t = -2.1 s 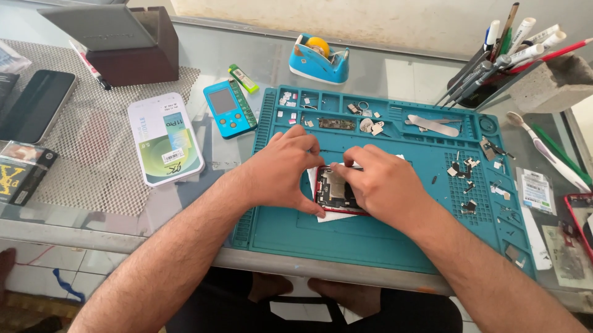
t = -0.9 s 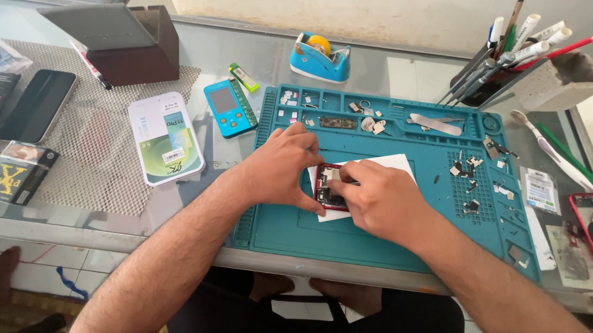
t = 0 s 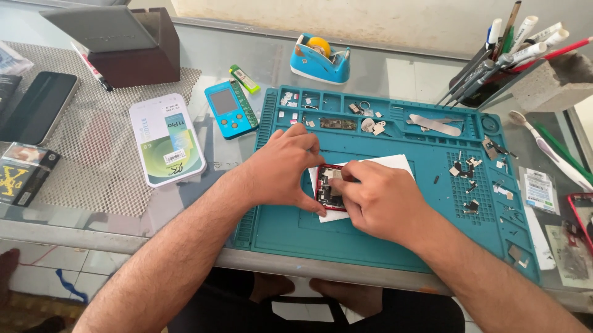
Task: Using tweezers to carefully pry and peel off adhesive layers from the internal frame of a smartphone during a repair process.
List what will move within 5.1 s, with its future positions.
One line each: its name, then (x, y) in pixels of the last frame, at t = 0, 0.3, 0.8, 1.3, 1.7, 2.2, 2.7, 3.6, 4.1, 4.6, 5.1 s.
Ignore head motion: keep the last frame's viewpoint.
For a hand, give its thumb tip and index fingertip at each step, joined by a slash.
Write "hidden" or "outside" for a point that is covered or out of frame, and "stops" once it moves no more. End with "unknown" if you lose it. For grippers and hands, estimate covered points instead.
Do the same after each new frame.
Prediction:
right hand: (343, 188)/(337, 189) (340, 192)/(335, 192) (341, 188)/(337, 190) (342, 186)/(341, 189) (343, 185)/(341, 188) (340, 189)/(337, 190) (344, 175)/(339, 178) (344, 180)/(342, 181) (346, 170)/(342, 174) (350, 168)/(347, 171) (359, 170)/(349, 170)

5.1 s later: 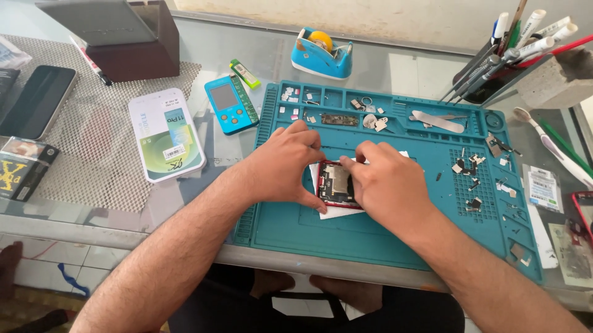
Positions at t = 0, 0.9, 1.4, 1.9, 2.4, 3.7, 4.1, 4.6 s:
metal tweezers: (350, 164) hidden hidden hidden (339, 194) (333, 193) (334, 194) (337, 195)
right hand: (361, 167)/(350, 167) (340, 189)/(335, 194) (339, 188)/(336, 189) (338, 193)/(334, 194) (344, 188)/(337, 196) (338, 194)/(335, 194) (337, 195)/(333, 196) (341, 189)/(334, 196)

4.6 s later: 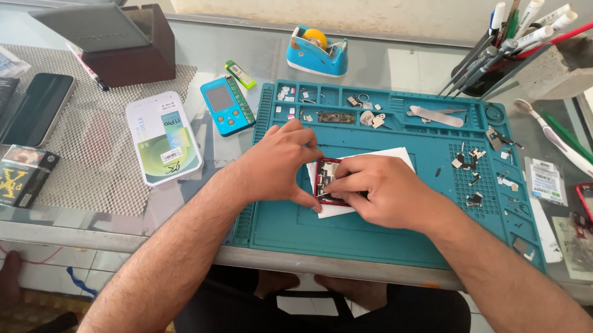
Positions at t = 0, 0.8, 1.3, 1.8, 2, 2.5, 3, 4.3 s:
red phone housing with black charging coil: (331, 179) (331, 179) (331, 179) (331, 179) (331, 179) (331, 179) (364, 186) (366, 166)
metal tweezers: (332, 194) (355, 162) (383, 137) (397, 131) (412, 118) (440, 155) (445, 179) (436, 184)
left hand: (320, 212)/(317, 160) (328, 161)/(332, 157) (302, 148)/(302, 141) (296, 141)/(309, 135) (301, 145)/(313, 140) (301, 156)/(319, 150) (335, 216)/(335, 156) (332, 192)/(343, 136)
right hand: (336, 188)/(329, 195) (345, 159)/(340, 158) (371, 134)/(367, 128) (382, 123)/(379, 121) (398, 115)/(399, 111) (426, 156)/(418, 148) (439, 185)/(431, 171) (437, 183)/(428, 174)

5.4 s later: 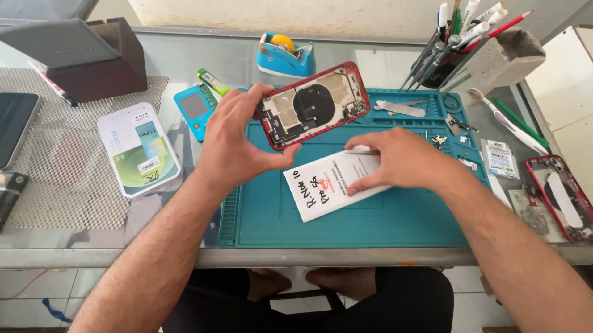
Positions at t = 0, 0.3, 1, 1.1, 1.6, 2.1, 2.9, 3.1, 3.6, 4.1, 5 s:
red phone housing with black charging coil: (313, 105) (338, 145) (343, 177) (343, 175) (347, 176) (347, 177) (351, 185) (357, 186) (350, 189) stops
flat white screen box: (337, 182) (341, 192) (362, 208) stops
metal tweezers: (369, 153) (407, 170) (448, 180) (437, 173) (418, 171) (426, 161) outside outside (462, 211) (472, 143) (401, 91)
left hand: (297, 146)/(272, 89) (315, 178)/(306, 124) (317, 204)/(320, 148) (317, 204)/(320, 150) (314, 200)/(327, 149) (312, 203)/(326, 148) (332, 218)/(332, 162) (335, 216)/(339, 162) (335, 217)/(332, 166) (339, 219)/(329, 166) (333, 220)/(329, 167)
right hand: (346, 195)/(348, 146) (385, 191)/(386, 174) (416, 178)/(413, 181) (416, 176)/(406, 168) (414, 185)/(400, 170) (421, 176)/(410, 161) (473, 182)/(462, 168) (485, 185)/(477, 171) (425, 217)/(418, 200) (455, 175)/(448, 162) (413, 105)/(409, 97)

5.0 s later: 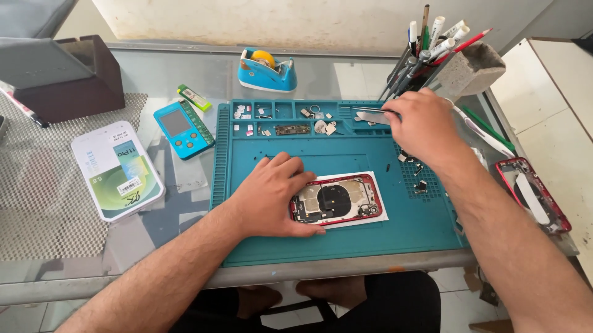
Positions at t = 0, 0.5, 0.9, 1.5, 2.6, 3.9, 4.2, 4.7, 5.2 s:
flat metal pry tool: (372, 117) (371, 114) (389, 110) (399, 208) (383, 216) (386, 220) stops
left hand: (320, 233)/(313, 180) (316, 234)/(312, 181) (316, 234)/(312, 182) (321, 231)/(315, 180) (322, 231)/(318, 181) (333, 226)/(327, 181) stops
right hand: (390, 116)/(386, 109) (373, 120)/(372, 116) (392, 108)/(386, 100) (379, 198)/(377, 198) (376, 202)/(364, 205) (376, 203)/(364, 207) (373, 202)/(358, 205) stops

